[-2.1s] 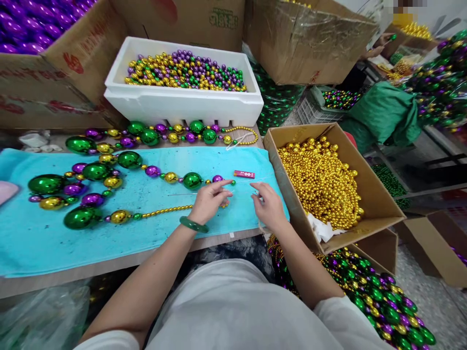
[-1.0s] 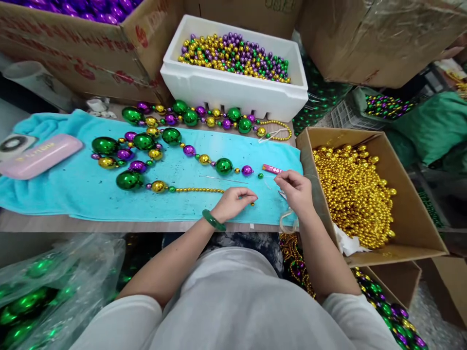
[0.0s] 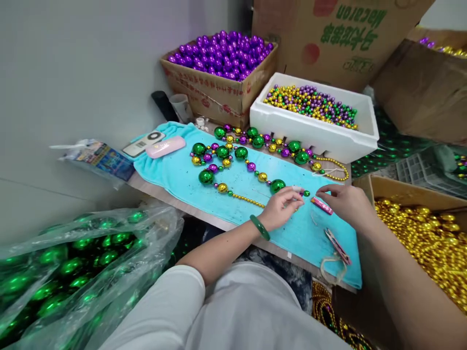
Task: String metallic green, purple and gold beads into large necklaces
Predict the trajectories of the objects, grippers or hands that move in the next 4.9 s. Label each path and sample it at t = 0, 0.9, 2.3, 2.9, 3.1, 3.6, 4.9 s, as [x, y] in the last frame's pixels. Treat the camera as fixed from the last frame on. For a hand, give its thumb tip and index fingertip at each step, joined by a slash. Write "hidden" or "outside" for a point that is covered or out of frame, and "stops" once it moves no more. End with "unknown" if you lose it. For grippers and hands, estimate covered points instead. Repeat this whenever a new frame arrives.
large green, purple and gold bead necklace: [232, 171] [231, 171] [249, 173] [252, 171] [255, 173] [254, 172] [248, 172]
thread snips with cord loop: [336, 245] [336, 245] [336, 245] [352, 239] [334, 231] [319, 220] [334, 239]
left hand: [304, 203]/[305, 206] [302, 195]/[298, 197] [319, 198]/[312, 197] [314, 193]/[309, 193] [316, 200]/[310, 200] [314, 207]/[308, 208] [315, 202]/[310, 202]
right hand: [318, 194]/[318, 197] [327, 187]/[322, 187] [339, 221]/[340, 218] [344, 243]/[344, 232] [341, 225]/[322, 221] [325, 210]/[312, 214] [311, 214]/[305, 211]

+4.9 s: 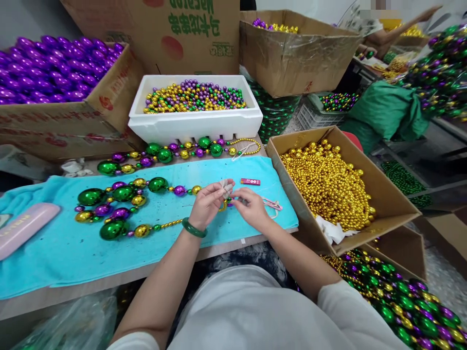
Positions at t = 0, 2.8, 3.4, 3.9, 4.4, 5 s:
large green, purple and gold bead necklace: [135, 205] hidden [151, 190] [156, 212] [159, 209] [153, 210]

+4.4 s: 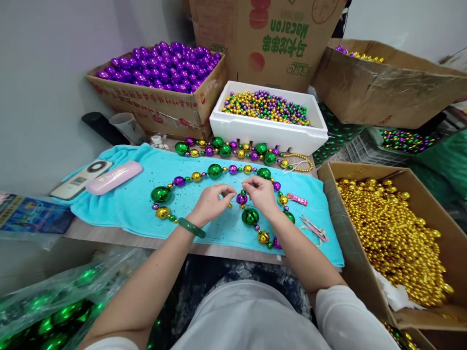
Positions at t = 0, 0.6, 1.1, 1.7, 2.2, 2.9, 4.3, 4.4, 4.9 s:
right hand: [243, 185]/[241, 187] [239, 195]/[238, 195] [238, 196]/[240, 196] [242, 193]/[238, 195] [242, 193]/[239, 189] [238, 204]/[235, 207] [239, 199]/[243, 199] [240, 200]/[242, 199] [243, 195]/[238, 195]

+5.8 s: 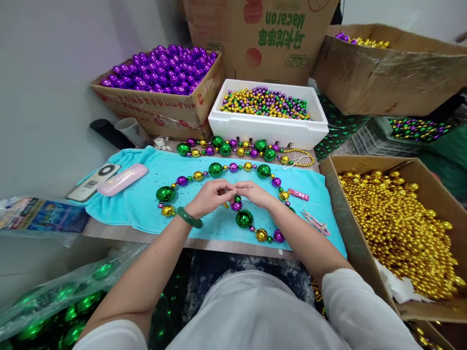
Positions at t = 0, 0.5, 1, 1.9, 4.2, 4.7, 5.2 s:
left hand: [236, 192]/[235, 196] [236, 191]/[238, 192] [228, 188]/[224, 192] [231, 188]/[229, 193] [250, 204]/[254, 207] [251, 207]/[252, 212] [253, 210]/[250, 211]
right hand: [232, 190]/[231, 194] [236, 193]/[238, 192] [256, 191]/[260, 191] [247, 181]/[253, 183] [250, 187]/[256, 187] [248, 189]/[252, 190] [239, 229]/[237, 229]

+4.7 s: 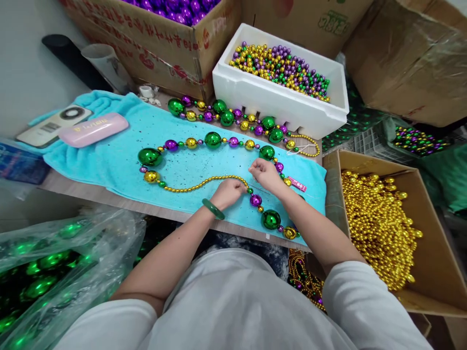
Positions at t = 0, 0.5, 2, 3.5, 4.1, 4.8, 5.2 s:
left hand: [246, 189]/[246, 194] [249, 192]/[246, 193] [247, 184]/[246, 188] [245, 182]/[244, 185] [239, 187]/[241, 190] [236, 177]/[238, 179] [235, 164]/[242, 167]
right hand: [248, 169]/[252, 171] [230, 209]/[228, 209] [258, 184]/[247, 176] [254, 182]/[256, 181] [252, 181]/[252, 183] [257, 177]/[257, 179] [247, 176]/[245, 178]

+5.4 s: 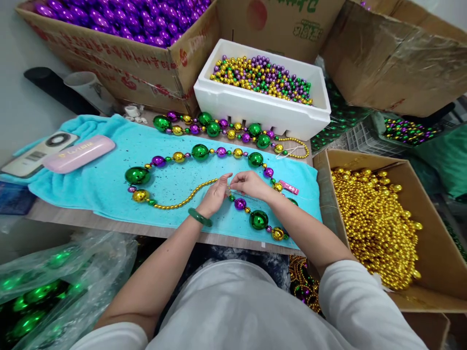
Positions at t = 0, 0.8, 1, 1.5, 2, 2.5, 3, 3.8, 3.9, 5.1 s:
left hand: [225, 176]/[234, 177] [231, 187]/[230, 189] [231, 185]/[230, 187] [233, 188]/[231, 190] stops
right hand: [230, 186]/[233, 189] [236, 184]/[236, 186] [241, 182]/[239, 185] [230, 183]/[228, 184] [237, 182]/[235, 180] [235, 186]/[233, 187] [232, 195]/[230, 195] [230, 193]/[229, 191] [233, 192]/[234, 191] [237, 184]/[241, 183]

